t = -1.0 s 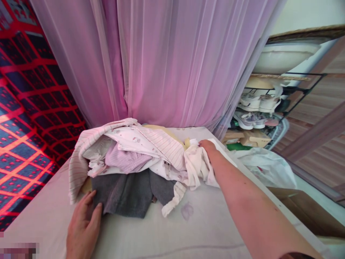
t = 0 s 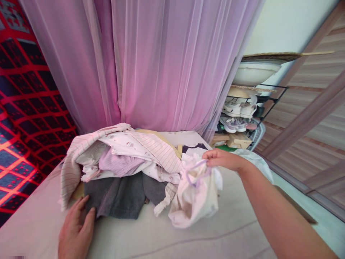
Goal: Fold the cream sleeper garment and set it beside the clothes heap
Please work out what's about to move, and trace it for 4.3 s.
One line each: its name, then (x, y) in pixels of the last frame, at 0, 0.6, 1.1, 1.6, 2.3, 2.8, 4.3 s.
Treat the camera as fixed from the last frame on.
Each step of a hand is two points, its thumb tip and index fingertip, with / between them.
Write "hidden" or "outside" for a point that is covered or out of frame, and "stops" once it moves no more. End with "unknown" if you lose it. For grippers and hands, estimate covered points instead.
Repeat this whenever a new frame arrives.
cream patterned sleeper garment: (195, 193) (189, 166) (190, 167) (191, 167) (187, 142) (206, 190) (141, 152)
dark navy and white garment: (194, 150) (196, 147) (197, 146) (198, 146) (204, 100) hidden (136, 131)
left hand: (93, 210)/(89, 198) (93, 210)/(88, 199) (93, 209)/(89, 198) (92, 210)/(88, 199) (91, 207)/(91, 197) (91, 208)/(93, 198) (88, 244)/(93, 222)
right hand: (206, 166)/(204, 168) (194, 151)/(193, 150) (193, 151)/(190, 151) (192, 151)/(192, 149) (199, 137)/(193, 135) (213, 126)/(207, 126) (195, 241)/(186, 234)

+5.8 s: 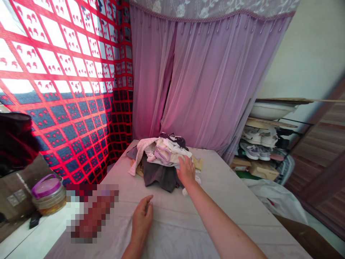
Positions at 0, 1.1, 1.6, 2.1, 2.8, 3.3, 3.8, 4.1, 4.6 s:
cream patterned sleeper garment: (174, 154) hidden (201, 162) (232, 176) (201, 194) (189, 213) (190, 212) (198, 216) (217, 224)
left hand: (149, 204)/(152, 197) (152, 203)/(153, 197) (161, 191)/(156, 180) (180, 158)/(181, 160) (174, 153)/(171, 145) (162, 213)/(162, 202) (164, 215)/(161, 203) (166, 217)/(164, 205) (171, 181)/(169, 169)

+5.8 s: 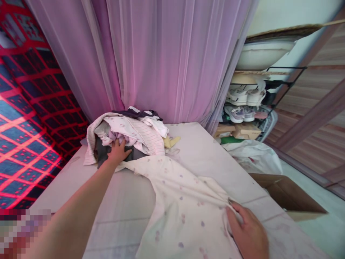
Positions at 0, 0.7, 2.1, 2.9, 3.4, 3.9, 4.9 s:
cream patterned sleeper garment: (184, 212) (184, 210) (178, 218) (172, 212) (90, 197) (154, 202) (145, 208)
heap of pink and grey clothes: (124, 137) (122, 137) (116, 144) stops
left hand: (131, 149)/(124, 138) (144, 153)/(150, 149) (114, 198)/(119, 193) (102, 170)/(102, 171) outside (153, 164)/(155, 150) (92, 258)/(98, 256)
right hand: (228, 209)/(229, 206) (227, 208)/(228, 206) (208, 186)/(209, 175) (228, 157)/(222, 155) (185, 253)/(190, 229) (188, 213)/(184, 205) (192, 226)/(191, 200)

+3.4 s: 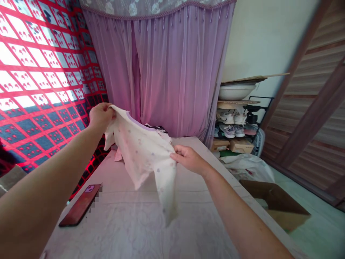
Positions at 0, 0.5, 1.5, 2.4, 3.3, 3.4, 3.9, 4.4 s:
cream patterned sleeper garment: (143, 151) (161, 179) (156, 182) (156, 186) (155, 188) (155, 188) (157, 186) (157, 186)
left hand: (114, 110)/(116, 108) (161, 157)/(163, 150) (127, 203)/(129, 205) (132, 195)/(128, 199) (129, 162)/(130, 161) (129, 164)/(130, 159) (155, 193)/(155, 181) (153, 191)/(150, 179)
right hand: (170, 156)/(174, 158) (181, 183)/(180, 184) (183, 192)/(185, 183) (192, 192)/(192, 193) (193, 180)/(191, 181) (193, 180)/(191, 180) (174, 162)/(175, 160) (171, 163)/(169, 159)

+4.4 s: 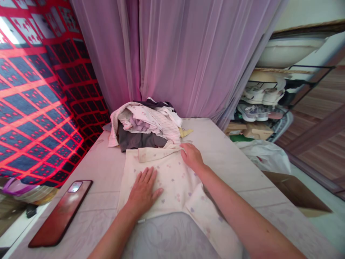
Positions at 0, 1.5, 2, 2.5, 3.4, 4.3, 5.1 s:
cream patterned sleeper garment: (164, 181) (160, 182) (162, 184) (156, 185) stops
left hand: (160, 189)/(155, 172) (140, 177)/(140, 168) (147, 181)/(148, 169) (148, 181)/(149, 169) (148, 181)/(144, 167) (145, 168)/(143, 157) (145, 163)/(139, 153)
right hand: (182, 152)/(179, 147) (176, 167)/(175, 158) (158, 153)/(157, 149) (153, 146)/(149, 143) (149, 160)/(147, 157) (153, 167)/(157, 157) (159, 158)/(163, 150)

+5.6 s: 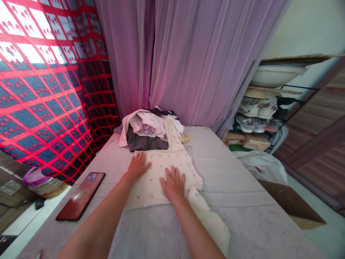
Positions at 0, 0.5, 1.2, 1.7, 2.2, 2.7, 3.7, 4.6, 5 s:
cream patterned sleeper garment: (161, 177) (161, 177) (161, 177) (161, 177) (161, 177) (161, 177) (161, 177) (170, 176) (164, 173)
left hand: (150, 164)/(146, 155) (145, 185)/(142, 173) (154, 196)/(148, 179) (95, 190)/(82, 190) (95, 189)/(85, 187) (77, 186)/(96, 179) (114, 187)/(110, 178) (152, 198)/(153, 185) (152, 198)/(153, 186)
right hand: (161, 177)/(166, 168) (174, 182)/(178, 173) (157, 195)/(160, 181) (158, 195)/(161, 181) unknown

